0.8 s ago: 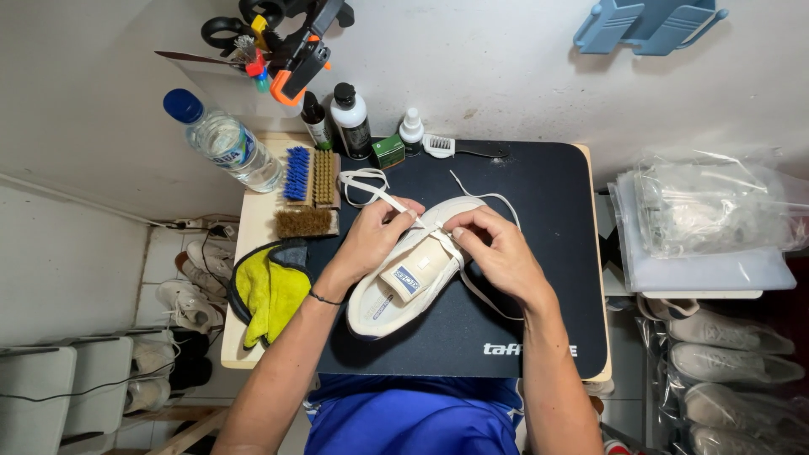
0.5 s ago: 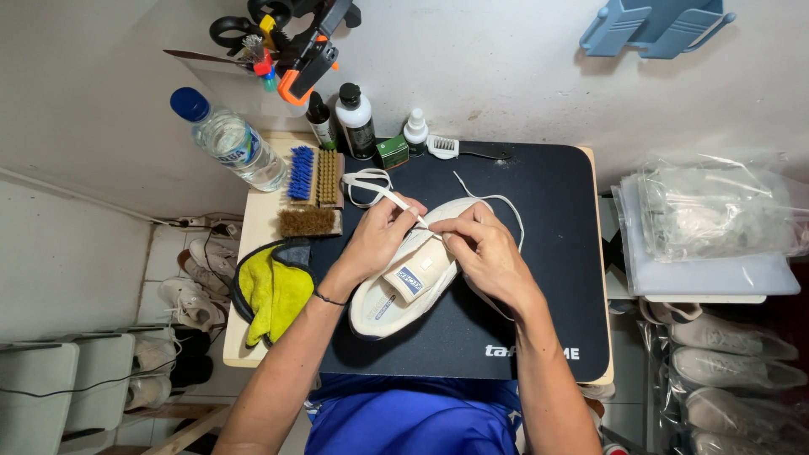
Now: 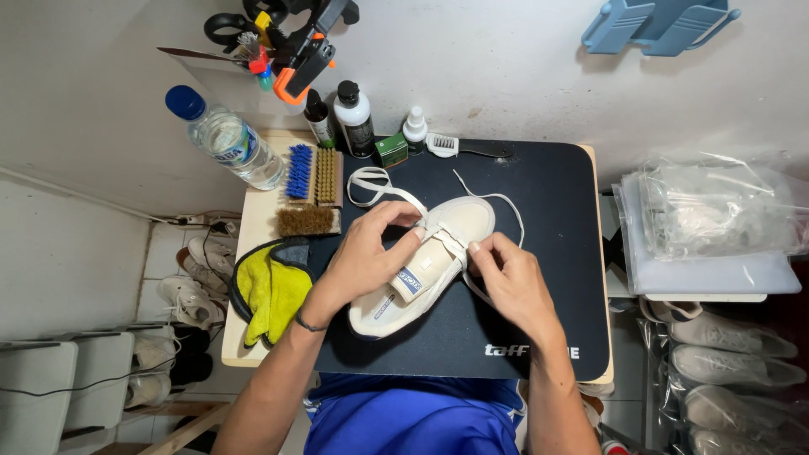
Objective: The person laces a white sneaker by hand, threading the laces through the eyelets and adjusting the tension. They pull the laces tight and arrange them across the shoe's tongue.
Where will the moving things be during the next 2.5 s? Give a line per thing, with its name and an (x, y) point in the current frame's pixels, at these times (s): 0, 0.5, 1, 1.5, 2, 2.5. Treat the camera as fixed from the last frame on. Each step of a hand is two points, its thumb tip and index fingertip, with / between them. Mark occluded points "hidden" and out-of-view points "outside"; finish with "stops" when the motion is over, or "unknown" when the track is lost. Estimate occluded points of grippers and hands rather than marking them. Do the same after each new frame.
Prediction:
white shoelace: (449, 238) (451, 242) (454, 255) (470, 250) (473, 248) (466, 236)
left hand: (419, 233)/(423, 219) (449, 290)/(443, 273) (435, 285)/(441, 273) (467, 246)/(469, 231) (475, 246)/(476, 202) (466, 197)/(451, 150)
right hand: (475, 246)/(472, 263) (456, 267)/(462, 270) (460, 285)/(451, 298) (479, 252)/(468, 259) (463, 253)/(457, 270) (455, 266)/(447, 284)

